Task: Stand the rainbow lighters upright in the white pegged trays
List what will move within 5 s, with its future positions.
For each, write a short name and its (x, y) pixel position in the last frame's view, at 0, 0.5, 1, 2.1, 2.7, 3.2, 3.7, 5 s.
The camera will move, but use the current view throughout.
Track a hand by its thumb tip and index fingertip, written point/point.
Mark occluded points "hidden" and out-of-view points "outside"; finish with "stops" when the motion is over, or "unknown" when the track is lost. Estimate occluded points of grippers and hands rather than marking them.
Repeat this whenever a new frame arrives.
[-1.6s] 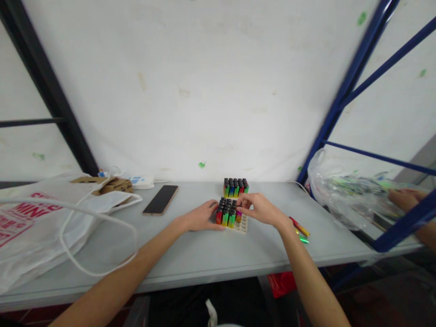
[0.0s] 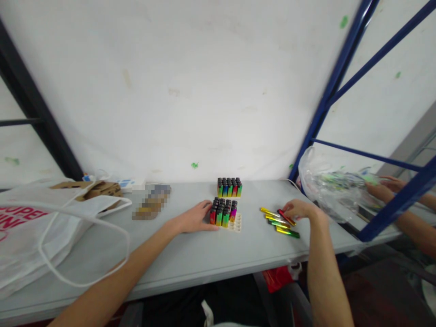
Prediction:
red and yellow lighter: (286, 218) (276, 196) (257, 183) (240, 208) (233, 216) stops
silver and yellow lighter: (275, 219) (275, 219) (275, 219) (275, 219) (275, 219) (275, 219) (275, 219) (252, 190)
right hand: (284, 218)/(282, 216) (274, 194)/(272, 195) (252, 182)/(258, 192) (234, 203)/(240, 210) (234, 217)/(233, 210) (233, 222)/(236, 217) (258, 208)/(259, 207) (249, 183)/(246, 184)

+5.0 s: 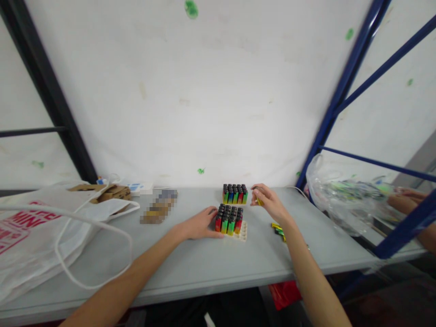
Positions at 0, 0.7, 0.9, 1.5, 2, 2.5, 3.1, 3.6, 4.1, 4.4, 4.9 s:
silver and yellow lighter: (258, 198) (258, 195) (256, 192) (239, 230) stops
gold-yellow lighter: hidden hidden hidden hidden hidden hidden (280, 225) (274, 202) (256, 201) (249, 196) (248, 195)
right hand: (255, 191)/(253, 191) (251, 192)/(258, 203) (250, 190)/(252, 199) (240, 226)/(243, 226) (240, 232)/(247, 234) (237, 224)/(251, 232) (285, 232)/(284, 229) (271, 202)/(273, 203) (254, 188)/(250, 193) (245, 191)/(250, 202) (244, 194)/(247, 203)

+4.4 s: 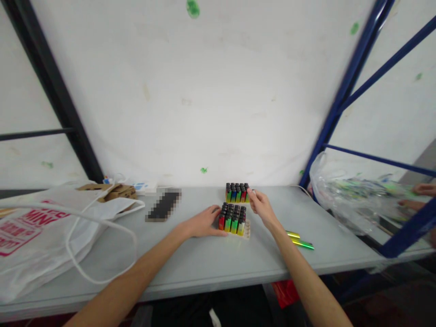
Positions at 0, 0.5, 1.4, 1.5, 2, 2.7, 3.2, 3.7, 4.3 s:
gold-yellow lighter: (252, 194) (250, 193) (247, 217) stops
green and yellow lighter: (284, 232) (284, 232) (284, 232) (284, 232) (284, 232) (268, 208) (258, 195) (256, 198) (253, 195)
right hand: (248, 189)/(253, 201) (246, 192)/(250, 201) (246, 212)/(242, 210) (244, 213)/(241, 210) (254, 220)/(250, 214) (269, 211)/(270, 203) (252, 190)/(258, 202) (250, 193)/(254, 205) (247, 192)/(251, 202)

